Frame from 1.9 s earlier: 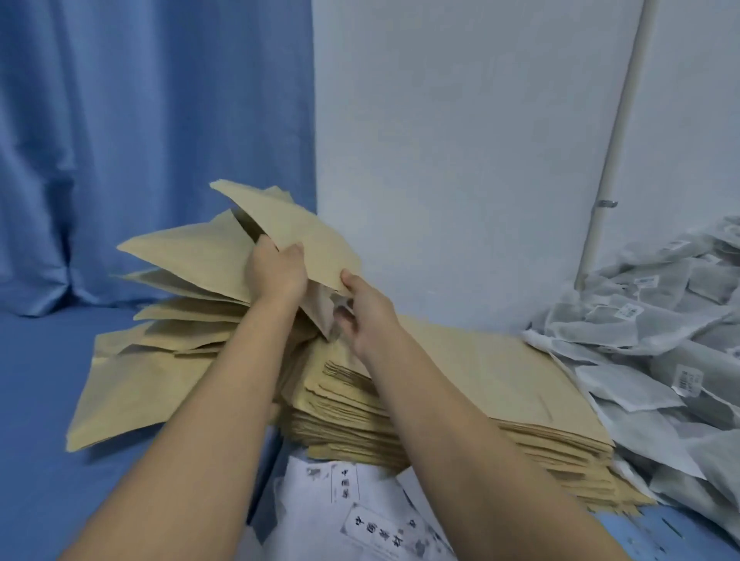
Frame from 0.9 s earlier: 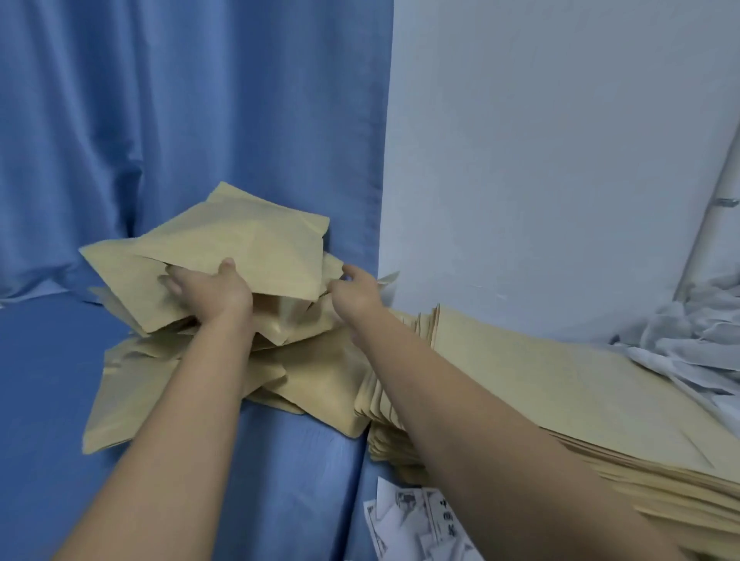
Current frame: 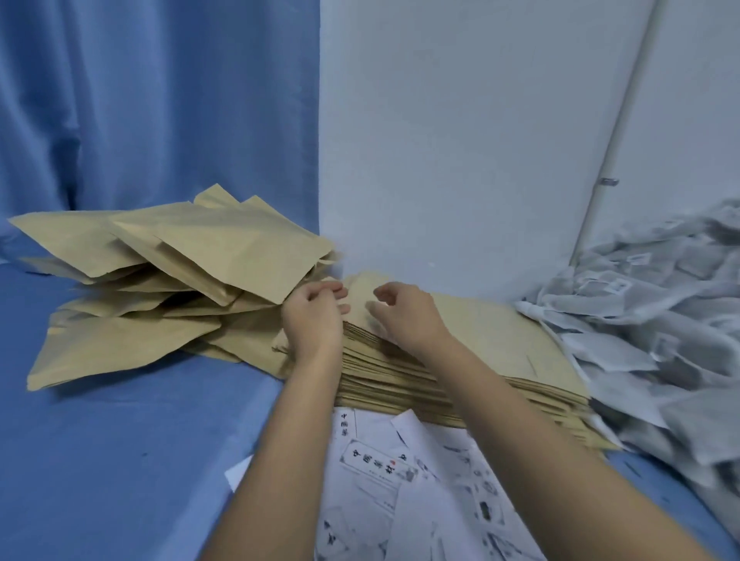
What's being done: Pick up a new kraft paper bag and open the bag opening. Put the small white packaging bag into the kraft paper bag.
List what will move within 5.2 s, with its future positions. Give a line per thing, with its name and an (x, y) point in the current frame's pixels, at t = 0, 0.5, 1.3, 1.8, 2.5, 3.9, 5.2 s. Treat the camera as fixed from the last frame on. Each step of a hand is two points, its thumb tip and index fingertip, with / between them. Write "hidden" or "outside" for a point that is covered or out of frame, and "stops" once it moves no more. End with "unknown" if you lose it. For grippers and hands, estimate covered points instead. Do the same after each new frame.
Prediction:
kraft paper bag: (468, 333) (422, 326) (422, 324) (422, 320) (433, 315) (447, 312) (494, 304)
left hand: (322, 299)/(338, 285) (342, 321)/(370, 319) (492, 379)/(495, 358) (487, 371)/(495, 320) (502, 374)/(505, 327) (424, 387)/(432, 367) (496, 317)/(489, 327)
right hand: (368, 303)/(372, 295) (444, 378)/(415, 372) (495, 383)/(498, 376) (490, 376)/(499, 369) (508, 381)/(505, 376) (566, 394)/(534, 323) (602, 381)/(592, 376)

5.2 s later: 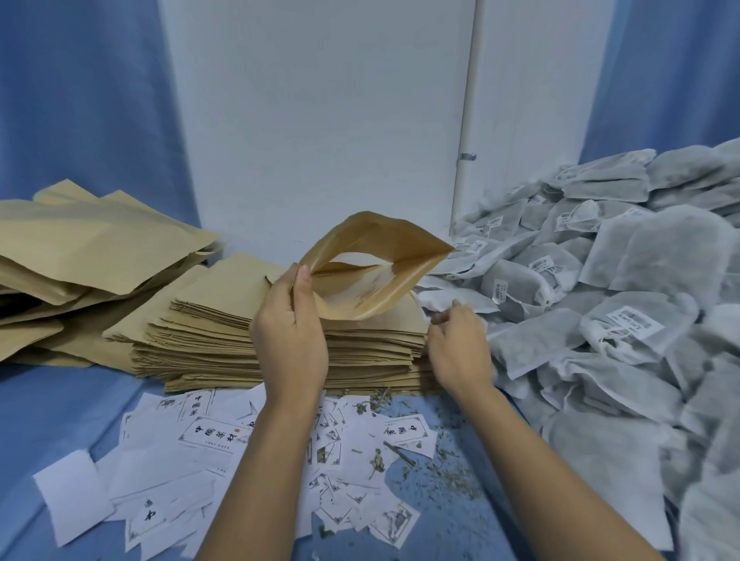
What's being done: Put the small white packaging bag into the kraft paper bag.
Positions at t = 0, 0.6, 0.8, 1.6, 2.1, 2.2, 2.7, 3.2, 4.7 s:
kraft paper bag: (361, 272) (362, 278) (355, 275) (346, 257) (340, 288) (334, 288) (343, 290) (337, 287) (354, 265)
bunch of small white sachets: hidden hidden (456, 333) (449, 317) (408, 258) (396, 272) (352, 303) hidden (344, 265)
left hand: (299, 267)/(311, 282) (294, 275)/(311, 291) (286, 272)/(304, 296) (274, 270)/(281, 268) (303, 283)/(308, 272) (298, 281)/(301, 271) (305, 281)/(307, 273) (304, 283)/(307, 272) (293, 261)/(303, 266)
right hand: (441, 325)/(437, 323) (452, 349)/(457, 333) (456, 357)/(454, 340) (464, 315)/(457, 299) (432, 246)/(427, 238) (416, 264)/(413, 249) (381, 312)/(369, 259) (342, 280)/(348, 300) (451, 326)/(446, 325)

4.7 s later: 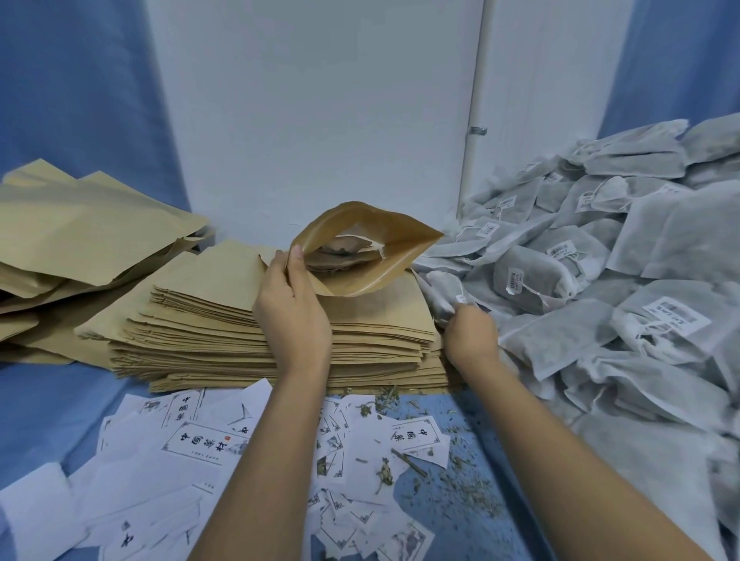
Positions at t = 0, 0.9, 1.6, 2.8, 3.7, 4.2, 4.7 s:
kraft paper bag: (356, 252) (322, 208) (325, 220) (340, 268) (348, 260) (404, 252) (394, 250)
bunch of small white sachets: (345, 252) (313, 227) (316, 236) hidden hidden hidden hidden
bunch of small white sachets: (449, 296) (364, 281) (356, 306) hidden (357, 275) (395, 261) (389, 260)
small white sachet: (532, 280) (532, 280) (532, 280) (532, 280) (532, 280) (510, 274) (483, 248)
left hand: (287, 247)/(299, 253) (234, 229)/(264, 241) (244, 232)/(265, 238) (338, 273)/(345, 275) (325, 252)/(340, 261) (360, 253)/(366, 256) (354, 239)/(371, 251)
right hand: (461, 317)/(456, 315) (409, 255)/(406, 279) (370, 287)/(375, 286) (372, 262)/(360, 271) (385, 242)/(385, 266) (513, 292)/(540, 259) (508, 233)/(496, 241)

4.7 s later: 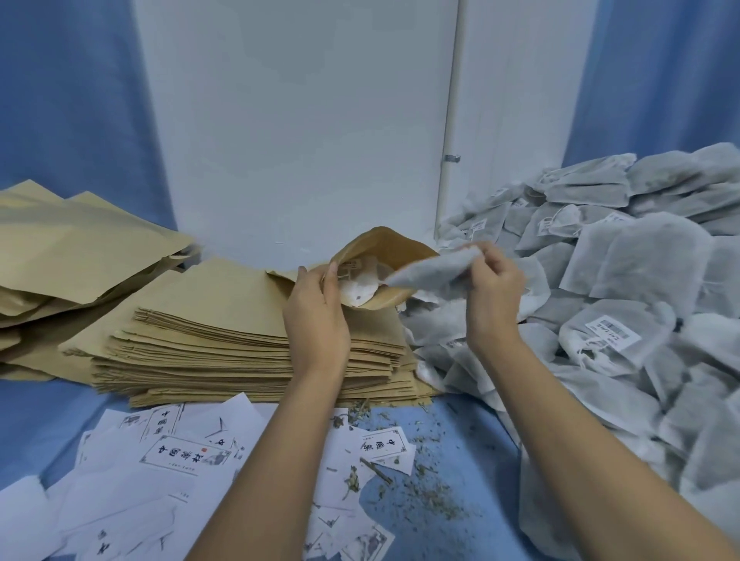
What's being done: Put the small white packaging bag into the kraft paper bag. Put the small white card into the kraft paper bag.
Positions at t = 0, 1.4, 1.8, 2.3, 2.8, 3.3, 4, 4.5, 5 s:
kraft paper bag: (364, 272) (327, 286) (319, 286) (322, 283) (319, 301) (323, 306) (324, 308) (319, 307) (316, 307)
small white sachet: (439, 272) (354, 278) hidden hidden hidden (308, 314) (309, 318) (304, 321) hidden
small white card: hidden hidden hidden hidden hidden (287, 424) (287, 414) (335, 287) (312, 314)
left hand: (327, 262)/(343, 273) (298, 286)/(326, 293) (294, 289)/(317, 310) (290, 291)/(284, 282) (280, 305)/(286, 297) (260, 303)/(262, 293) (258, 305)/(263, 295) (260, 306)/(264, 297) (272, 308)/(276, 300)
right hand: (464, 258)/(453, 265) (327, 312)/(327, 282) (316, 297)/(335, 314) (331, 275)/(342, 290) (337, 301)/(338, 314) (282, 451)/(272, 420) (294, 420)/(283, 381) (365, 284)/(344, 273) (338, 305)/(319, 296)

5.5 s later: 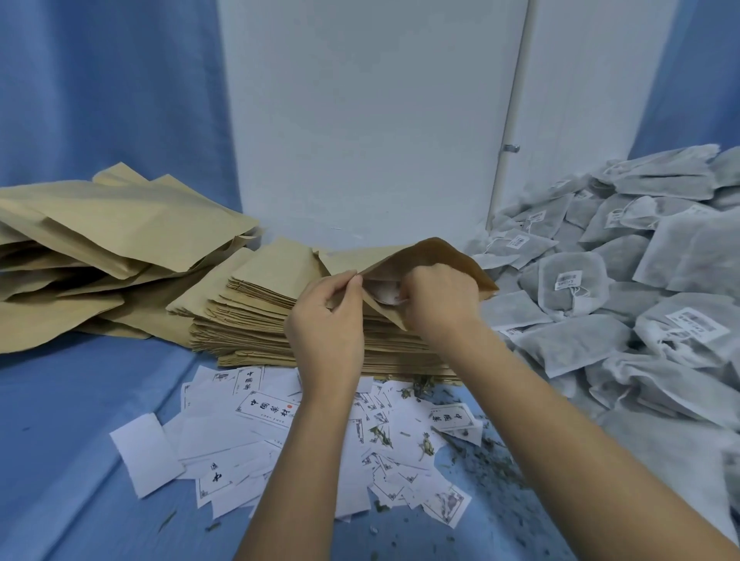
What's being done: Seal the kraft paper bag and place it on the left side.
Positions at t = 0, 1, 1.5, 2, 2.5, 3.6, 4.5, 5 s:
kraft paper bag: (402, 278) (398, 282) (403, 287) (407, 290) (404, 288) (371, 285) (312, 280) (295, 274)
left hand: (356, 278)/(361, 272) (357, 277)/(359, 268) (358, 285)/(360, 310) (369, 306)/(362, 315) (349, 300)/(338, 308) (358, 303)/(355, 311) (372, 318)/(371, 333) (360, 320)/(365, 335)
right hand: (416, 298)/(417, 304) (362, 301)/(380, 365) (379, 304)/(392, 317) (384, 310)/(395, 321) (403, 312)/(404, 320) (399, 312)/(403, 323) (377, 324)/(380, 341) (362, 328)/(372, 338)

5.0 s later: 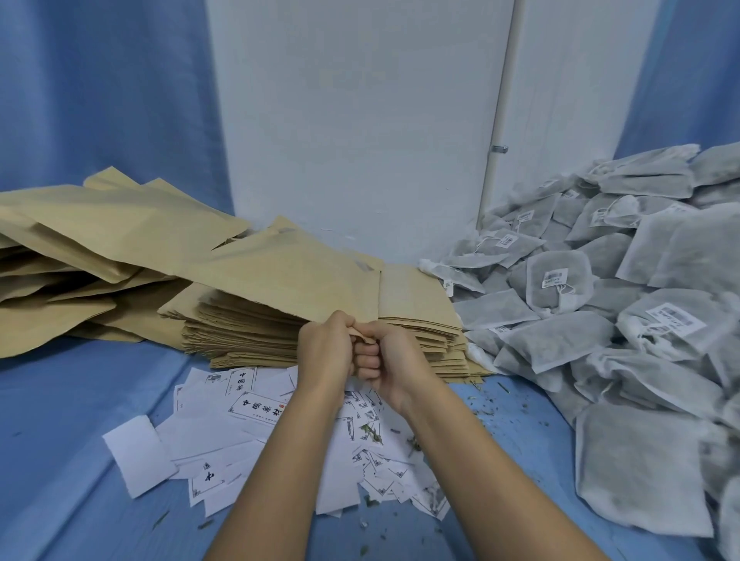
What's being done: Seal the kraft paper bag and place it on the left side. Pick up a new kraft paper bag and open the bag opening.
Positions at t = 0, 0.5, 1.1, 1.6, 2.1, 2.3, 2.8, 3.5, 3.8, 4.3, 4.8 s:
kraft paper bag: (283, 275) (323, 284) (343, 287) (312, 285) (186, 200) (94, 152) (48, 182) (71, 187) stops
kraft paper bag: hidden hidden hidden hidden (357, 287) (357, 287) (357, 287) (357, 287) (368, 287) (318, 278) (335, 285)
left hand: (350, 320)/(354, 334) (350, 311)/(356, 331) (293, 306)/(299, 321) (269, 296)/(277, 289) (213, 242)/(184, 216) (130, 199)/(120, 178) (80, 211)/(87, 209) (269, 267)/(277, 266) (248, 296)/(255, 309) (253, 289)/(259, 249) (373, 320)/(383, 305)
right hand: (353, 328)/(362, 338) (369, 317)/(375, 331) (388, 323)/(398, 336) (355, 325)/(364, 339) (264, 273)/(262, 258) (185, 217)/(184, 200) (115, 211)/(134, 214) (297, 308)/(312, 306) (330, 300)/(328, 294) (368, 327)/(334, 308) (374, 309)/(370, 304)

